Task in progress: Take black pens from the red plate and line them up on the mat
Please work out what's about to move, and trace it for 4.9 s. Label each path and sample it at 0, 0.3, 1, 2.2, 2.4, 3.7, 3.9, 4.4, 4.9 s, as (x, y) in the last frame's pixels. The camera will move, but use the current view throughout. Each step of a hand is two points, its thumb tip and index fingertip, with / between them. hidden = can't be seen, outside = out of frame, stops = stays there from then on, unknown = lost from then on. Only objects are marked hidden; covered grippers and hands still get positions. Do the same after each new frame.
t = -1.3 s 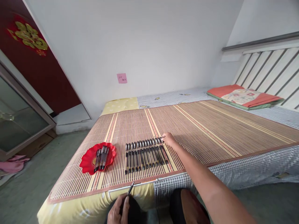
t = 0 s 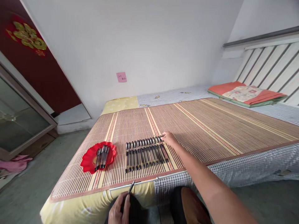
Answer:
black pen: (131, 188) (130, 189) (132, 221) outside outside outside outside outside outside
thin pen refill with tip: hidden hidden hidden hidden hidden outside (159, 218) outside hidden
left hand: (129, 197)/(130, 195) (129, 197)/(130, 195) (136, 223)/(135, 222) outside outside outside outside outside outside
right hand: (162, 138)/(161, 137) (162, 136)/(161, 135) (132, 211)/(137, 211) (149, 223)/(143, 220) outside/(144, 222) (158, 218)/(155, 218) (164, 209)/(160, 205) (154, 221)/(156, 220) outside

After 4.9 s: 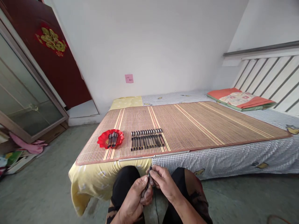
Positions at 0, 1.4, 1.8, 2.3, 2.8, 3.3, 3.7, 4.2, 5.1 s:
black pen: (147, 185) (145, 172) (144, 171) (144, 172) (145, 173) (146, 174) (148, 175) (149, 176) (150, 177)
thin pen refill with tip: hidden (159, 169) (153, 170) (153, 172) (154, 173) (156, 173) (158, 173) (160, 174) (159, 179)
left hand: (148, 177)/(151, 185) (153, 176)/(152, 180) (152, 177)/(150, 184) (151, 178)/(150, 184) (153, 179)/(151, 185) (153, 180)/(152, 185) (155, 182)/(153, 188) (156, 184)/(154, 189) (154, 185)/(155, 191)
right hand: (149, 170)/(148, 175) (166, 154)/(165, 159) (161, 164)/(159, 166) (161, 176)/(161, 173) (163, 169)/(160, 173) (163, 167)/(161, 166) (165, 165)/(163, 164) (167, 163)/(163, 164) (163, 170)/(160, 169)

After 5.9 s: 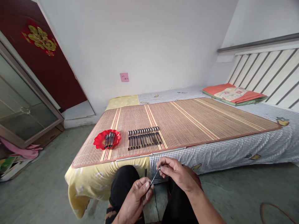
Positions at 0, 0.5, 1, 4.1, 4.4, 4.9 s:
black pen: (146, 174) (143, 170) (150, 177) (163, 138) stops
left hand: (150, 182)/(151, 187) (151, 178)/(150, 182) (153, 176)/(156, 185) (126, 170)/(127, 168) stops
right hand: (160, 167)/(157, 168) (156, 164)/(155, 168) (148, 167)/(150, 170) (162, 135)/(162, 136) (164, 136)/(163, 136) (164, 136)/(163, 137)

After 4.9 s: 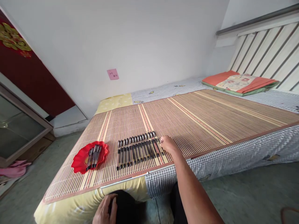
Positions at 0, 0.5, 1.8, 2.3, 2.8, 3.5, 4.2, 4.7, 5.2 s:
black pen: hidden hidden hidden hidden (95, 146) (144, 167) (139, 155) (123, 140) (125, 141)
clear and black pen cap: hidden hidden hidden hidden (95, 141) (147, 161) (176, 143) (160, 130) (159, 132)
left hand: (115, 199)/(116, 196) (115, 199)/(116, 196) (112, 201)/(115, 198) (95, 155)/(94, 156) (102, 149)/(98, 152) (145, 171)/(143, 173) (142, 152)/(141, 152) (124, 136)/(123, 134) (126, 136)/(124, 135)
right hand: (162, 145)/(161, 145) (162, 145)/(160, 146) outside unknown

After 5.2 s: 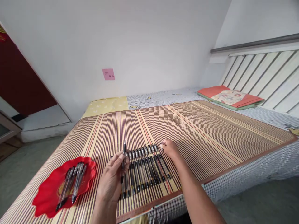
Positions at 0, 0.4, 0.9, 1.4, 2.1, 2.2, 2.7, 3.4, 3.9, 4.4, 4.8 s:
black pen: (123, 162) (122, 163) (124, 164) (123, 164) (125, 165) (126, 165) (133, 162) (135, 161) (138, 171) (137, 173) (140, 175)
left hand: (126, 155)/(122, 153) (125, 156)/(122, 154) (126, 156)/(124, 155) (126, 157)/(124, 155) (127, 157)/(125, 156) (130, 158)/(127, 155) (140, 161)/(134, 158) (141, 160)/(139, 164) (141, 160)/(141, 168) (142, 161)/(143, 168) (144, 162)/(146, 173)
right hand: (161, 145)/(160, 146) (161, 146)/(159, 146) (159, 146)/(157, 144) (159, 145)/(157, 144) (159, 143)/(158, 141) (158, 140)/(157, 138) (135, 151)/(134, 152) (140, 150)/(135, 151) (142, 152)/(136, 152) (142, 153)/(138, 152) (147, 149)/(146, 148)

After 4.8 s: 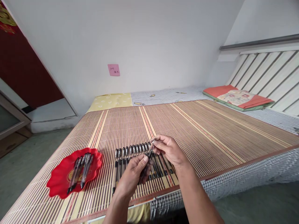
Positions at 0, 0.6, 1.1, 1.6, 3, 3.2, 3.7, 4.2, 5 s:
black pen: (144, 166) (139, 163) (136, 156) (139, 155) (146, 159) (148, 160) (178, 157) (176, 158) (172, 160)
thin pen refill with tip: (152, 147) (172, 136) (150, 148) (151, 149) hidden hidden hidden hidden hidden
left hand: (149, 155)/(150, 165) (145, 158)/(143, 167) (147, 158)/(144, 159) (149, 158)/(146, 161) (150, 153)/(152, 164) (153, 154)/(154, 166) (145, 151)/(146, 150) (146, 152)/(147, 152) (147, 153)/(148, 153)
right hand: (152, 142)/(151, 142) (174, 130)/(174, 128) (152, 137)/(151, 136) (156, 140)/(153, 139) (146, 147)/(147, 147) (147, 148)/(148, 147) (173, 144)/(173, 145) unknown

